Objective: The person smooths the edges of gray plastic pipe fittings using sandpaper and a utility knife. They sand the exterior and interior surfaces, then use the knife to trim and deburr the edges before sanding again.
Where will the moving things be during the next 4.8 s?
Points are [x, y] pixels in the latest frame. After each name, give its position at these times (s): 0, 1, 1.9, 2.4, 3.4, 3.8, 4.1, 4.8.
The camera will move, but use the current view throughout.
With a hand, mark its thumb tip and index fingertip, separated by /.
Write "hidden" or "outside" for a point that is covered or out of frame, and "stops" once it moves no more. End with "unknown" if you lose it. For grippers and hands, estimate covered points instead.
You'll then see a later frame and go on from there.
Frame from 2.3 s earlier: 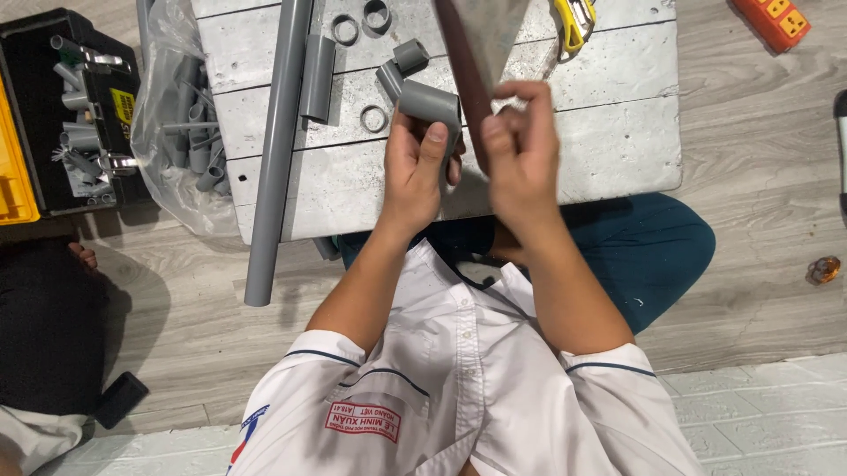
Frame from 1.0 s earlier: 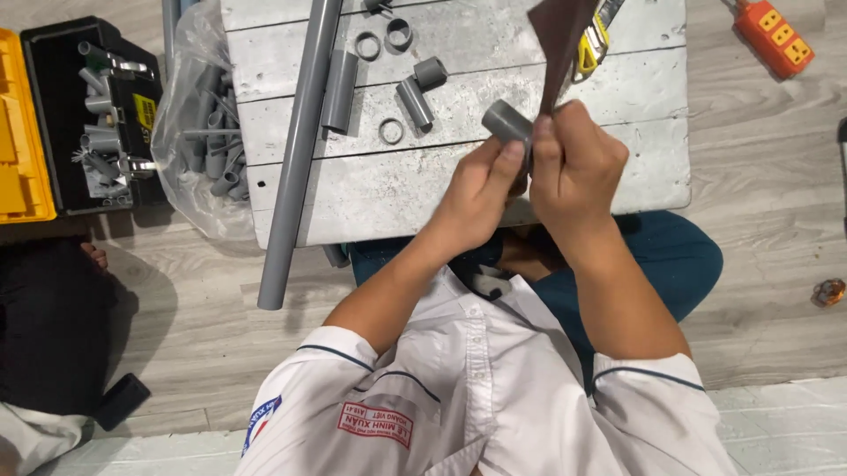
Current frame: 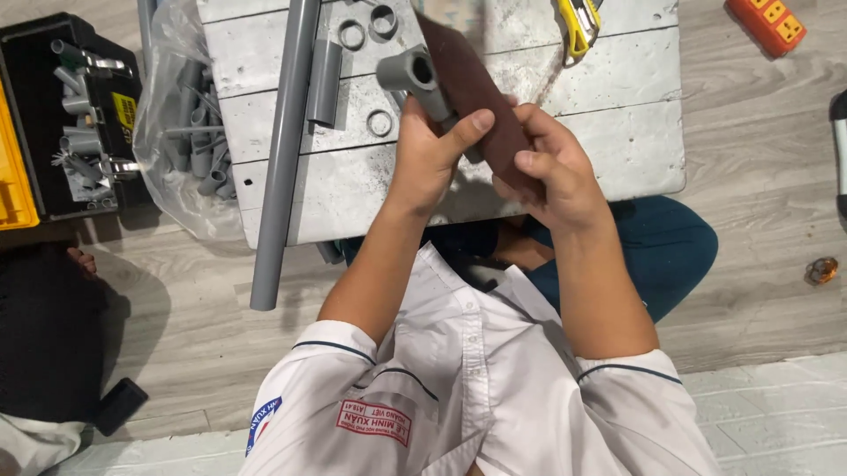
gray T-shaped pipe assembly: [426, 95] [464, 89] hidden hidden [469, 57] [494, 84] [501, 85] [467, 48]
reddish-brown sandpaper sheet: [474, 93] [500, 109] [505, 89] [482, 98] [489, 106] [529, 52] [530, 21] [450, 100]
left hand: [490, 121]/[480, 85] [467, 116]/[493, 144] [489, 164]/[534, 116] [498, 122]/[520, 69] [476, 100]/[475, 139] [502, 118]/[491, 134] [509, 124]/[491, 132] [466, 130]/[463, 96]
right hand: [524, 157]/[502, 123] [473, 166]/[480, 119] [521, 129]/[505, 120] [497, 143]/[495, 86] [473, 173]/[462, 150] [513, 120]/[505, 101] [544, 86]/[555, 37] [443, 152]/[435, 106]

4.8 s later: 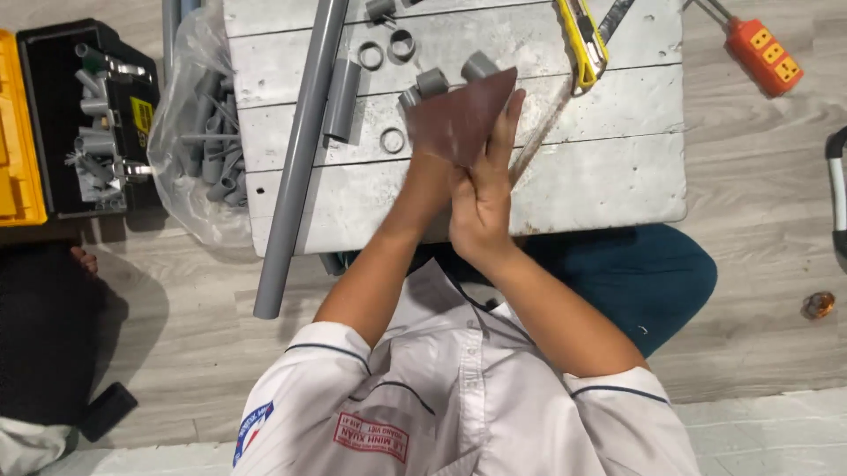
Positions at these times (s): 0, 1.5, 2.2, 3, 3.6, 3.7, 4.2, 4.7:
gray T-shaped pipe assembly: [479, 69] [497, 118] [424, 143] [348, 136] [389, 164] [404, 164] [424, 170] [367, 132]
reddish-brown sandpaper sheet: [463, 116] [491, 63] [600, 103] [469, 68] [488, 71] stops
short gray pipe piece: [409, 102] [409, 102] [409, 102] [409, 102] [462, 102] [483, 106] [499, 146] [476, 124]
left hand: [475, 145]/[472, 114] [499, 150]/[495, 151] [426, 122]/[431, 115] [326, 124]/[332, 105] [360, 130]/[384, 114] [396, 135]/[405, 115] [418, 144]/[431, 125] [350, 129]/[345, 94]
right hand: [453, 166]/[448, 121] [509, 127]/[492, 97] [644, 121]/[644, 100] [471, 108]/[475, 91] [467, 134]/[470, 104] [491, 133]/[487, 104] [509, 158]/[504, 136] [486, 141]/[488, 113]

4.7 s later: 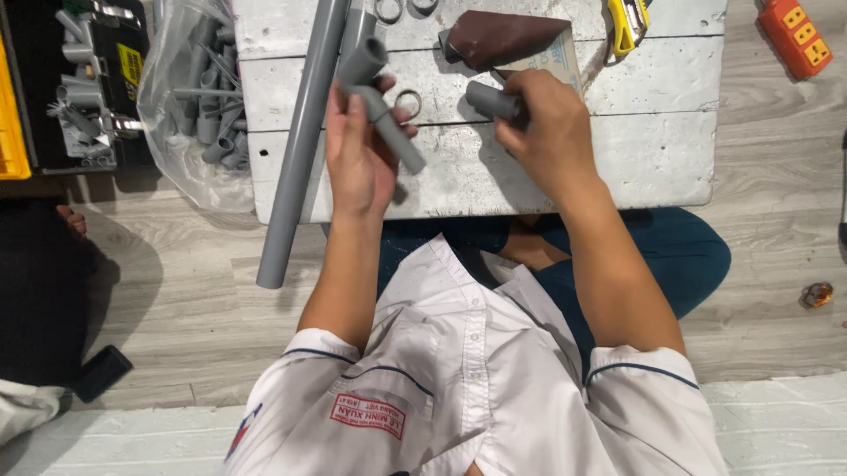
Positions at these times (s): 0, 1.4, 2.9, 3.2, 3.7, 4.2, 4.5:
gray T-shaped pipe assembly: [376, 106] [344, 140] [416, 134] [394, 122] [455, 141] [474, 143] [471, 138]
short gray pipe piece: [495, 102] hidden [486, 68] stops
thin gray pipe ring: [388, 9] hidden [513, 119] [479, 155] [475, 153] [479, 146] [482, 141]
left hand: [358, 101]/[353, 62] [317, 122]/[352, 111] [404, 126]/[410, 86] [377, 112]/[385, 75] [443, 134]/[447, 102] [473, 147]/[471, 114] [443, 137]/[452, 112]

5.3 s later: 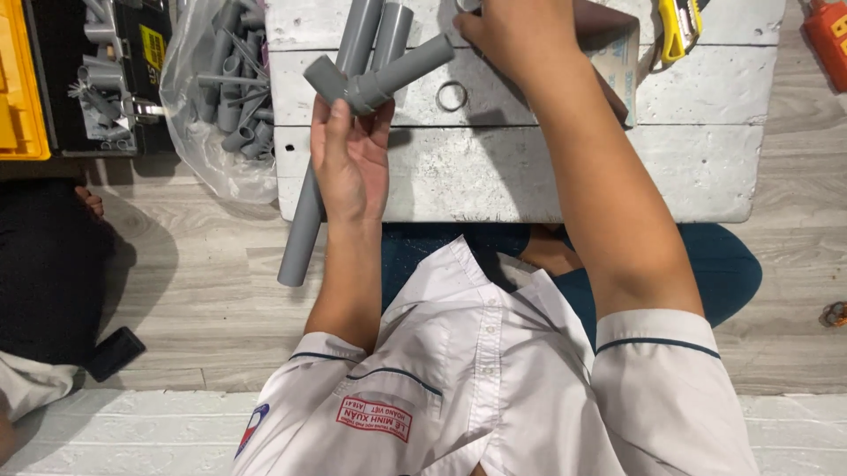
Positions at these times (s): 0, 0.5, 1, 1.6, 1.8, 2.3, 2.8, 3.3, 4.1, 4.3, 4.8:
gray T-shaped pipe assembly: [373, 87] [428, 90] [484, 102] [362, 77] [392, 84] [386, 83] [435, 115] [494, 135] [422, 129] [417, 129] [454, 132]
reddish-brown sandpaper sheet: [606, 50] [606, 50] [606, 50] [606, 50] [606, 50] [573, 26] [642, 29] [606, 91] [634, 39] [639, 34] [639, 34]
stubby gray pipe sleeve: [498, 30] [498, 30] [498, 30] [498, 30] [498, 30] [498, 30] [498, 30] [498, 30] [489, 21] [512, 5] [514, 100]
thin gray pipe ring: [357, 95] [413, 100] [465, 114] [460, 93] [458, 86] [454, 67] stops
wide gray pipe ring: [489, 27] [498, 46] [484, 106] [468, 41] [464, 23] [471, 20] stops
left hand: [342, 108]/[338, 77] [402, 114]/[385, 84] [456, 130]/[443, 102] [360, 106]/[330, 85] [398, 107]/[371, 82] [371, 89]/[354, 51] [433, 135]/[425, 55] [501, 159]/[487, 119] [404, 105]/[415, 94] [401, 106]/[411, 92] [454, 119]/[447, 79]

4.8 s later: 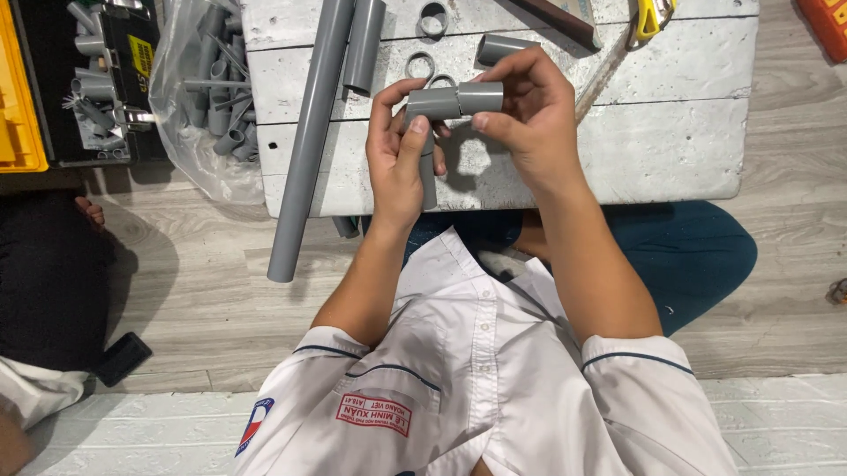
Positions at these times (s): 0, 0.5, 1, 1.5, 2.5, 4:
gray T-shaped pipe assembly: [426, 132] [399, 127] [404, 118] [413, 121] [406, 121] [346, 91]
stubby gray pipe sleeve: [480, 98] [496, 129] [479, 176] [485, 170] [490, 141] [502, 144]
left hand: [425, 120]/[416, 82] [373, 104]/[388, 71] [378, 111]/[364, 76] [396, 110]/[361, 81] [394, 112]/[379, 84] [339, 67]/[305, 30]
right hand: [473, 125]/[495, 79] [492, 146]/[504, 107] [470, 194]/[490, 159] [483, 188]/[497, 141] [484, 164]/[500, 129] [492, 158]/[481, 144]

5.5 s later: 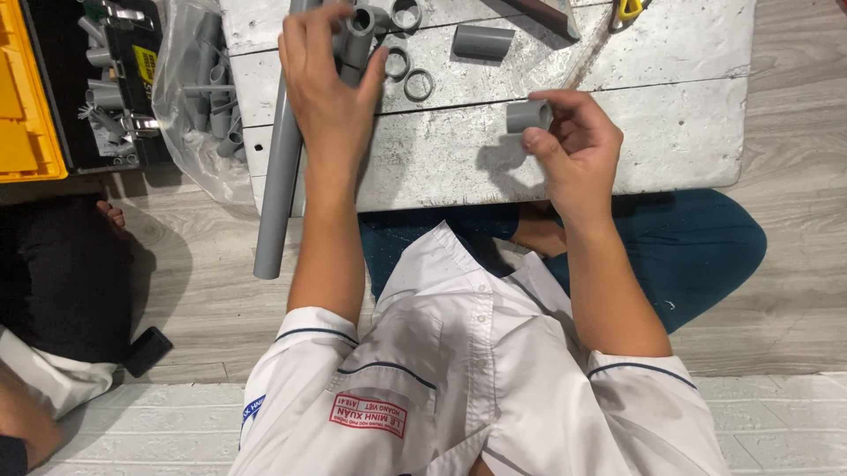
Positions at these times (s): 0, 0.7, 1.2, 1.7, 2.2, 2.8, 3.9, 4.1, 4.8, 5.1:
gray T-shaped pipe assembly: [356, 42] [355, 77] stops
stubby gray pipe sleeve: [528, 116] [447, 158] [412, 132] [425, 152] [418, 166] [436, 179] [439, 177] [439, 173] [442, 175] [447, 179]
yellow utility knife: [629, 9] [629, 9] [589, 71] [553, 128] [519, 180] [502, 211] [502, 199] [495, 192] stops
left hand: [384, 54]/[352, 12] [452, 179]/[443, 138] [432, 151]/[406, 118] [444, 171]/[419, 142] [442, 180]/[423, 153] [451, 189]/[441, 170] [456, 201]/[439, 168] [455, 200]/[437, 163] [445, 181]/[439, 163] [442, 163]/[438, 171]
right hand: [522, 134]/[534, 99] [465, 151]/[470, 139] unknown

